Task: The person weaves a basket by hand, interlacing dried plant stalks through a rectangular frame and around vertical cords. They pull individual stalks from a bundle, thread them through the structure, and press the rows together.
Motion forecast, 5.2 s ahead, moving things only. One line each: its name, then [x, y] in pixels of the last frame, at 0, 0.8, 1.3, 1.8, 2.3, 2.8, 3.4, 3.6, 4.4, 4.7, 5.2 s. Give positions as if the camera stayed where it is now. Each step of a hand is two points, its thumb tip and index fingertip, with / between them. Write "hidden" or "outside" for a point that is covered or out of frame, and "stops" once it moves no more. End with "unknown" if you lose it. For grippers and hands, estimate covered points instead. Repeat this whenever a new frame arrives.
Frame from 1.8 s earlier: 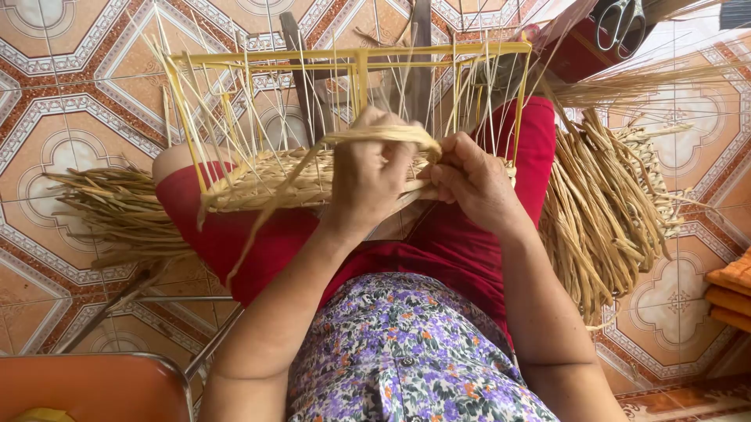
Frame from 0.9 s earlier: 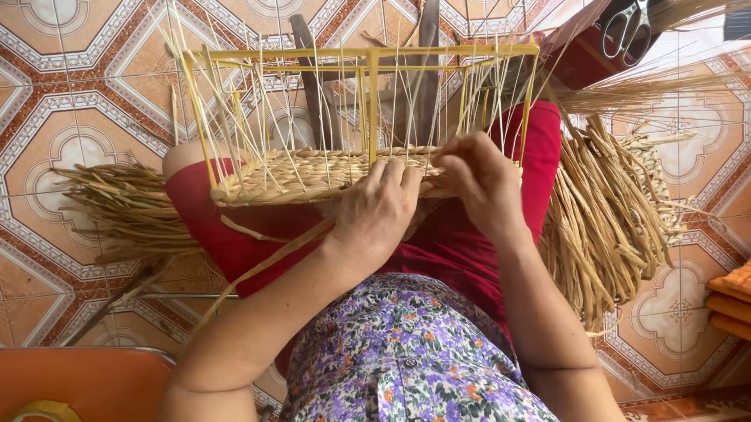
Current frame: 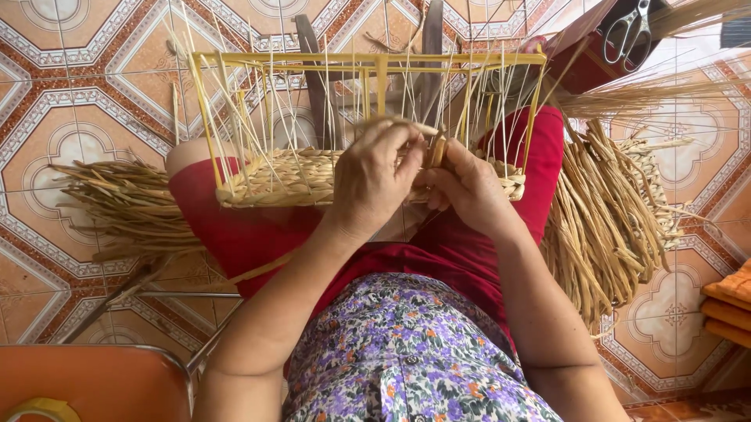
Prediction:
yellow-framed woven basket: [368, 135] [371, 132] [373, 128] [372, 130] [374, 130] [374, 135] [379, 130] [381, 131] [382, 132] [385, 132] [389, 131]
dried plant stalk: [393, 122] [266, 219] [275, 191] [310, 150] [271, 187] [328, 87] [420, 142] [272, 97] [311, 139] [305, 140] [447, 109]
left hand: [425, 143]/[425, 139] [381, 185]/[371, 180] [373, 180]/[381, 166] [390, 182]/[379, 188] [349, 116]/[389, 154] [360, 180]/[331, 131] [372, 182]/[369, 171] [327, 146]/[310, 113] [330, 223]/[308, 217] [314, 230]/[310, 207] [379, 150]/[380, 110]
right hand: [429, 172]/[430, 171] [419, 173]/[421, 166] [438, 169]/[433, 166] [406, 172]/[410, 161] [406, 167]/[410, 158] [402, 178]/[396, 166] [391, 192]/[387, 163] [382, 183]/[388, 172] [400, 164]/[413, 152] [399, 161]/[406, 160] [398, 163]/[394, 162]

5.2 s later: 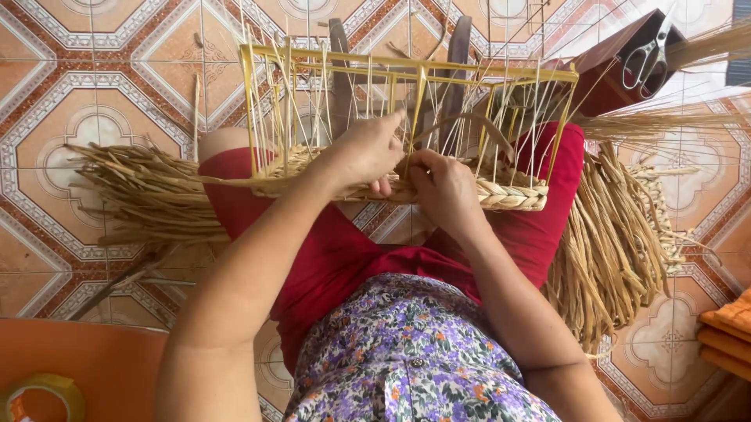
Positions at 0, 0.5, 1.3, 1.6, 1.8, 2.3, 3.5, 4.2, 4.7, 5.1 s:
yellow-framed woven basket: [405, 135] [399, 135] [392, 142] [409, 149] [408, 145] [398, 144] [418, 133] [426, 135] stops
dried plant stalk: [469, 117] [456, 133] [353, 231] [353, 231] [353, 231] [353, 231] [299, 213] [321, 219] [312, 214] hidden
long flat dried stalk: hidden hidden hidden hidden hidden hidden hidden [303, 254] [294, 239] [294, 248]
left hand: [396, 153]/[399, 114] [374, 174]/[376, 166] [252, 170]/[256, 148] [266, 188]/[265, 175] [269, 174]/[265, 160] [210, 197]/[170, 161] [96, 295]/[36, 267] [415, 214]/[412, 198] [415, 181]/[406, 175] [417, 172]/[413, 172]
right hand: [414, 166]/[409, 165] [409, 170]/[414, 146] [554, 174]/[549, 155] [601, 195]/[585, 184] [608, 211]/[603, 205] [599, 213]/[606, 211] [378, 210]/[364, 201] [410, 246]/[404, 232] [432, 184]/[438, 171] [439, 179]/[444, 165]

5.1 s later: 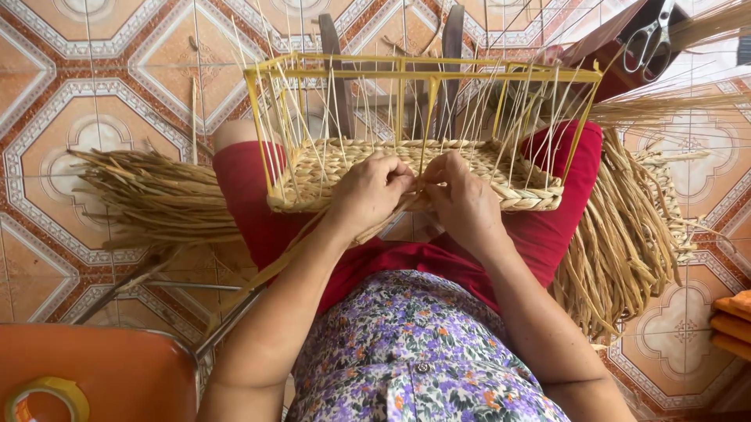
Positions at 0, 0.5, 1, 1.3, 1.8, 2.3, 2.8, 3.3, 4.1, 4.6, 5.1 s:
long flat dried stalk: [287, 258] [295, 245] [308, 211] [414, 308] [466, 166] [268, 280] [287, 270] [277, 272] [378, 86] [186, 221] [239, 226]
left hand: [409, 178]/[405, 178] [403, 220]/[394, 192] [260, 196]/[300, 223] [384, 176]/[397, 176] [407, 207]/[398, 181] [363, 211]/[345, 197] [386, 225]/[373, 211] [384, 211]/[380, 197] [380, 169]/[381, 170] [338, 206]/[323, 197] [340, 213]/[334, 205]
right hand: [431, 185]/[436, 171] [432, 186]/[434, 171] [397, 200]/[396, 180] [405, 188]/[404, 174] [408, 182]/[406, 173] [399, 180]/[406, 173] [411, 186]/[415, 166] [412, 182]/[410, 162] [396, 186]/[395, 176] [380, 190]/[380, 183] [374, 202]/[372, 179]

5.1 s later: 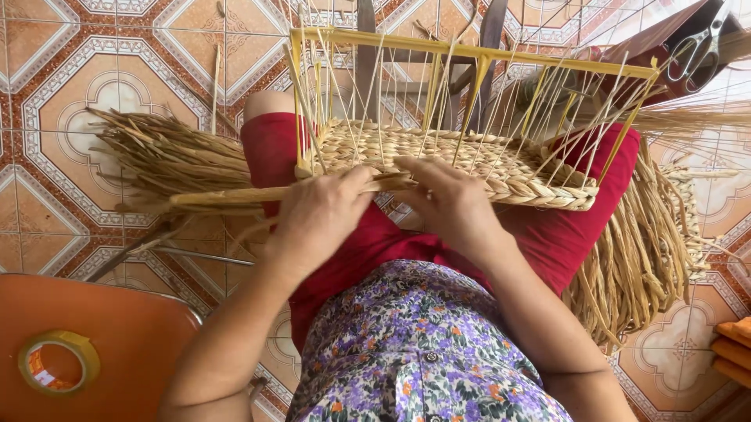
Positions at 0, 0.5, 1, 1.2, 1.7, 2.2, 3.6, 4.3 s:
long flat dried stalk: [264, 196] [256, 210] [280, 248] [284, 237] [253, 254] [270, 88] hidden [255, 218]
left hand: [366, 194]/[360, 185] [385, 183]/[377, 179] [390, 200]/[383, 161] [355, 188]/[350, 179] [346, 199]/[354, 175] [361, 180]/[352, 180] [331, 187]/[332, 177] [358, 160]/[356, 157]
right hand: [403, 186]/[404, 163] [404, 174]/[406, 162] [395, 176]/[389, 166] [390, 177]/[391, 168] [390, 181]/[387, 164] [378, 173]/[381, 163] [357, 189]/[359, 167] [376, 167]/[372, 156]

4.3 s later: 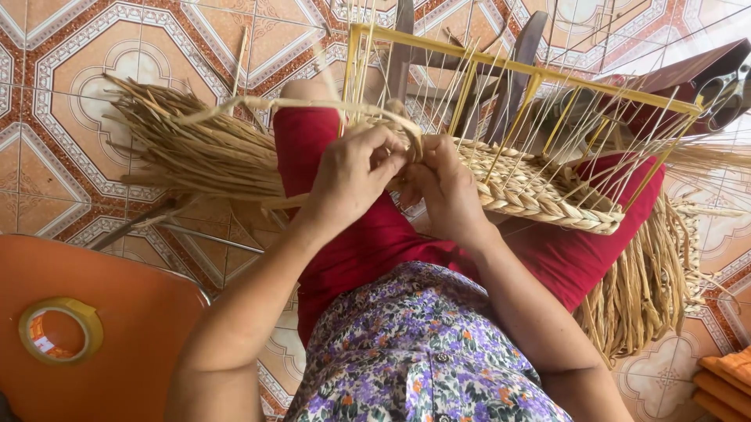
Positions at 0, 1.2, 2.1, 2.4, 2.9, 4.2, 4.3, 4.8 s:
long flat dried stalk: [287, 202] [225, 209] [228, 91] [215, 166] [325, 174] [220, 202] [214, 205] [193, 142]
left hand: [399, 157]/[396, 154] [341, 191]/[346, 170] [378, 173]/[360, 135] [326, 170]/[312, 159] [334, 175]/[328, 172] [317, 165]/[312, 151] [316, 165]/[314, 139] [315, 164]/[318, 159]
right hand: [414, 166]/[412, 155] [376, 183]/[375, 162] [375, 162]/[370, 154] [372, 159]/[375, 150] [354, 183]/[357, 157] [357, 156]/[363, 148] [356, 153]/[363, 149] [339, 170]/[341, 153]

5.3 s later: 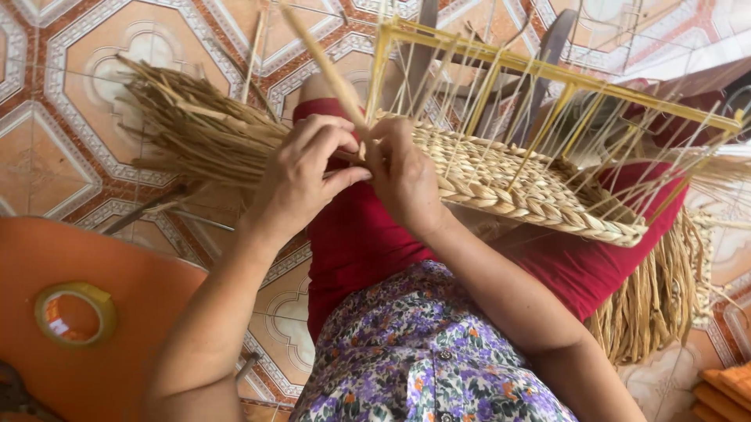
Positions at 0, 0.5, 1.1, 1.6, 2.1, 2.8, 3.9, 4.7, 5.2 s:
yellow-framed woven basket: [528, 141] [526, 147] [523, 138] [514, 141] [521, 142] [532, 142] [529, 162] [537, 159] [537, 156]
long flat dried stalk: [329, 70] [386, 67] [352, 69] [287, 142] [267, 137] [337, 152] [479, 319] [482, 316] [497, 320]
left hand: [364, 173]/[347, 149] [349, 135]/[358, 131] [316, 136]/[319, 134] [248, 119]/[279, 142] [348, 173]/[344, 149] [329, 127]/[336, 130] [453, 209]/[435, 145] [640, 277]/[623, 275] [550, 258]/[556, 244]
right hand: [370, 147]/[377, 135] [373, 155]/[374, 145] [377, 150]/[374, 137] [370, 152]/[361, 128] [370, 154]/[364, 128] [366, 157]/[381, 147] [609, 274]/[635, 249] [627, 269]/[640, 261] [609, 257]/[624, 252]

